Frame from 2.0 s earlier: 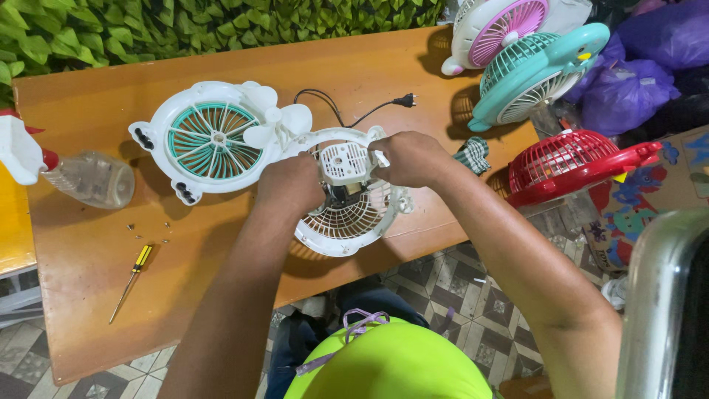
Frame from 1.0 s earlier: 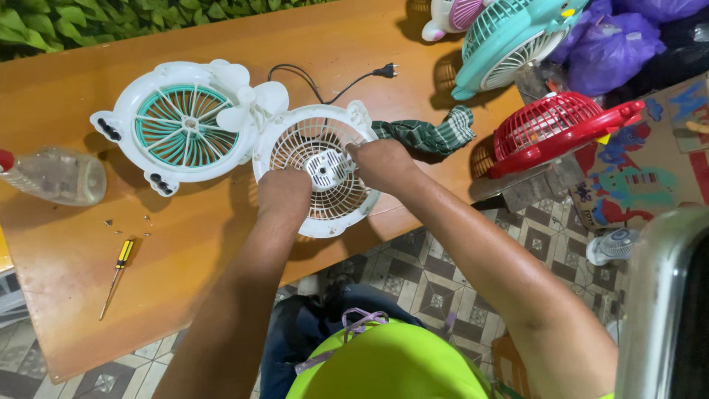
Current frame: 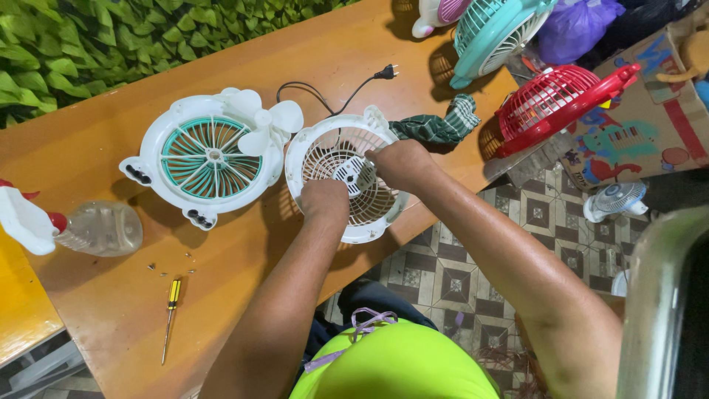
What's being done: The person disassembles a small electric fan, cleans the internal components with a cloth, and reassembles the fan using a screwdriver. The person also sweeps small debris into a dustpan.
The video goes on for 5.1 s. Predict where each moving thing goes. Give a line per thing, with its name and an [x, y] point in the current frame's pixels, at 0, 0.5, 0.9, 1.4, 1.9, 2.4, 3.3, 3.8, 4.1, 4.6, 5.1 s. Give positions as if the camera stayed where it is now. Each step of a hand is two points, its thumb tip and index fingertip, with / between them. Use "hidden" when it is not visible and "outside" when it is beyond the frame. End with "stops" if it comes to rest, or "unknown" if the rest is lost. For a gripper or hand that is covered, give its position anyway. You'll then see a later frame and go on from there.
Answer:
left hand: [331, 202]/[332, 202] [329, 204]/[329, 202] [329, 203]/[329, 201] [330, 203]/[329, 200] [342, 175]/[336, 184] [324, 195]/[342, 194] [263, 253]/[257, 233] [269, 261]/[264, 234] stops
right hand: [381, 175]/[372, 158] [378, 166]/[372, 160] [379, 165]/[370, 156] [382, 174]/[371, 151] [396, 158]/[390, 164] [382, 202]/[368, 195] [282, 266]/[287, 259] [281, 254]/[282, 241] [283, 265]/[283, 231] [291, 275]/[292, 247] [378, 199]/[378, 185]

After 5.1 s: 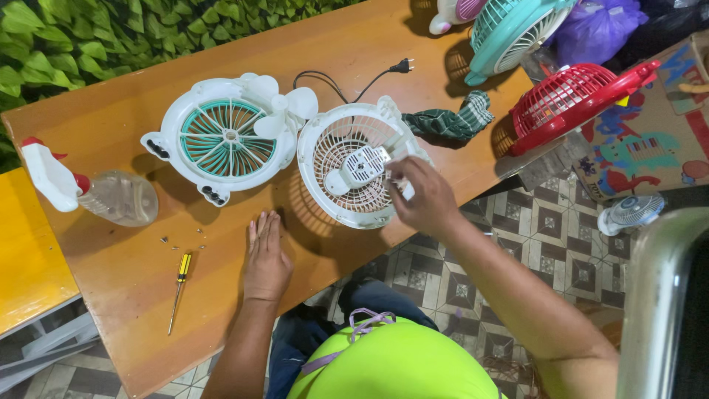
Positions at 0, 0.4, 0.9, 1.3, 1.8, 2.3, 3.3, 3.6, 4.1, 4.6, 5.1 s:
left hand: [275, 247]/[272, 215] [283, 220]/[291, 211] [325, 194]/[323, 199] [321, 188]/[309, 189] [343, 186]/[342, 182] [339, 183]/[339, 182] [338, 182]/[337, 176] [338, 177]/[333, 163] [341, 179]/[339, 173] [343, 183]/[340, 173] [347, 187]/[345, 179]
right hand: [385, 183]/[386, 169] [375, 185]/[354, 143] [373, 185]/[351, 144] [373, 186]/[351, 147] [375, 189]/[352, 148] [392, 140]/[386, 127] [395, 164]/[394, 155] [395, 163]/[389, 150] [391, 175]/[387, 153] [391, 179]/[388, 152] [392, 181]/[382, 150]

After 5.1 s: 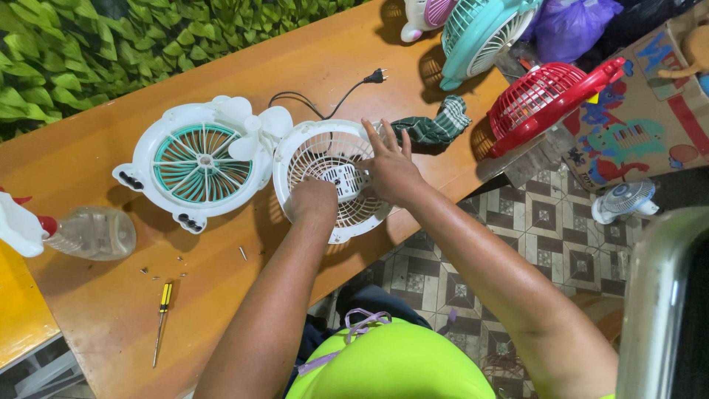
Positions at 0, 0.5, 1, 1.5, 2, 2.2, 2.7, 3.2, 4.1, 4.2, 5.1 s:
white fan body with motor and rear grille: [335, 181] [334, 182] [334, 182] [336, 182] [334, 185] [333, 186] [313, 185] stops
left hand: [321, 209]/[320, 200] [318, 198]/[318, 193] [316, 201]/[316, 196] [315, 202]/[315, 198] [299, 215]/[308, 210] [300, 216]/[308, 205] [270, 252]/[269, 239] [295, 268]/[287, 242] [272, 309]/[237, 293] [256, 321]/[213, 308] outside
right hand: [367, 200]/[355, 169] [368, 196]/[356, 172] [367, 201]/[359, 169] [370, 199]/[358, 160] [360, 207]/[353, 166] [360, 206]/[351, 157] [398, 177]/[406, 163] [394, 222]/[400, 198] [324, 297]/[316, 267] [308, 306]/[296, 274] outside

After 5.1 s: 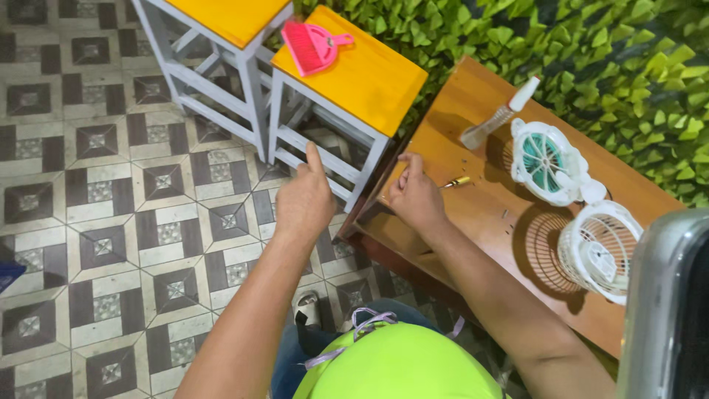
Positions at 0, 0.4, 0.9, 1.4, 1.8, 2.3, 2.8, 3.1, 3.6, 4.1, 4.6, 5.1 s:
pink dustpan: [314, 47] [314, 47] [314, 47] [314, 47] [314, 47] [314, 47] [298, 61] [303, 72] [310, 70] [323, 53] [352, 97] [392, 148]
pink hand brush with red bristles: [307, 48] [307, 48] [307, 48] [307, 48] [307, 48] [307, 48] [295, 60] [302, 71] [314, 68] [327, 51] [356, 99] [395, 163]
left hand: [320, 188]/[305, 153] [303, 171]/[283, 132] [303, 114]/[289, 87] [252, 42]/[243, 17] [244, 34]/[238, 0] [250, 38]/[249, 5] [258, 35]/[249, 37] [261, 42]/[253, 42] [277, 27]/[282, 32] outside [283, 12]/[294, 7] [337, 68]/[350, 72]
right hand: [395, 181]/[406, 155] [379, 150]/[387, 121] [375, 99]/[380, 75] [323, 48]/[331, 30] [307, 34]/[320, 22] [295, 49]/[297, 16] [291, 14]/outside [285, 21]/[300, 2] [297, 28]/[312, 28] outside/[308, 3] [331, 42]/[325, 46] [375, 107]/[373, 109]

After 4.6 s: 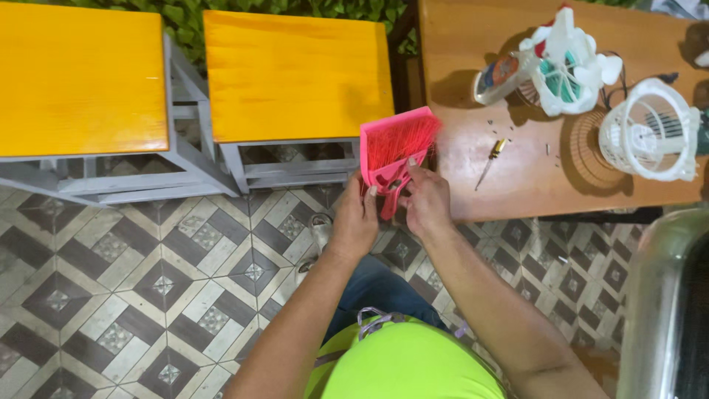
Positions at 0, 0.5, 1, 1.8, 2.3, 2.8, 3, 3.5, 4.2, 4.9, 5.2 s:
pink dustpan: [393, 147] [471, 171] [538, 199] [411, 155] [401, 142] [412, 154] [412, 156] [417, 163] [430, 177] [497, 208] [505, 214]
pink hand brush with red bristles: [399, 147] [489, 183] [615, 238] [646, 259] [592, 229] [565, 212] [571, 210] outside [683, 209] [692, 210] [692, 210]
small dark screw: hidden hidden hidden [600, 180] [600, 180] [600, 180] [600, 180] [600, 180] [600, 180] [577, 201] [568, 210]
left hand: [371, 189]/[367, 169] [470, 206]/[473, 193] [584, 227]/[584, 224] [488, 182]/[481, 169] [448, 159]/[437, 144] [460, 146]/[460, 133] [457, 148]/[457, 132] [457, 156]/[453, 140] [481, 173]/[474, 155] [537, 197]/[523, 177] [537, 208]/[524, 179]
right hand: [414, 164]/[405, 169] [515, 205]/[508, 204] [645, 251]/[642, 237] [671, 260]/[654, 252] [630, 238]/[628, 231] [610, 209]/[614, 204] [614, 196]/[618, 188] outside [688, 216]/[701, 217] [597, 185]/[601, 180] [594, 189]/[597, 187]

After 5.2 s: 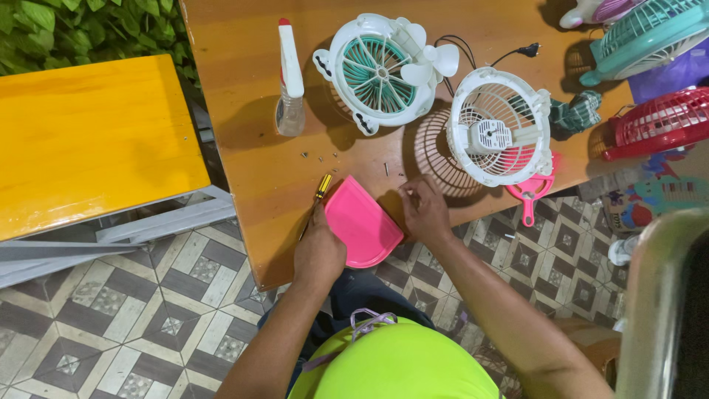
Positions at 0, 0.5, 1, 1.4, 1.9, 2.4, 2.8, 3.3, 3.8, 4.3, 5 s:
pink dustpan: [360, 223] [364, 222] [354, 224] [342, 241] [312, 254] [300, 249] [306, 236] [315, 224] [315, 221] [314, 218] [314, 215]
yellow-handled screwdriver: [318, 196] [318, 196] [318, 196] [318, 196] [314, 195] [371, 209] [435, 215] [419, 188] stops
small dark screw: [371, 227] [357, 248] [337, 260] [320, 270] [296, 284] [288, 279] [294, 258] hidden hidden hidden hidden
small dark screw: [401, 173] [402, 173] [367, 203] [335, 230] [289, 268] [280, 262] [291, 243] hidden hidden hidden hidden
left hand: [333, 234]/[317, 202] [333, 233]/[322, 201] [329, 236]/[316, 198] [310, 251]/[303, 218] [277, 265]/[268, 233] [262, 258]/[259, 229] [271, 236]/[267, 204] [286, 224]/[280, 192] [287, 233]/[273, 202] [281, 225]/[272, 204] [281, 224]/[273, 206]
right hand: [399, 194]/[402, 192] [402, 178]/[404, 171] [355, 204]/[354, 197] [334, 174]/[335, 168] [328, 200]/[325, 196] [390, 228]/[389, 221] [431, 211]/[435, 207] [339, 235]/[339, 227] [328, 158]/[330, 151] [322, 175]/[327, 172] [312, 154]/[317, 151]

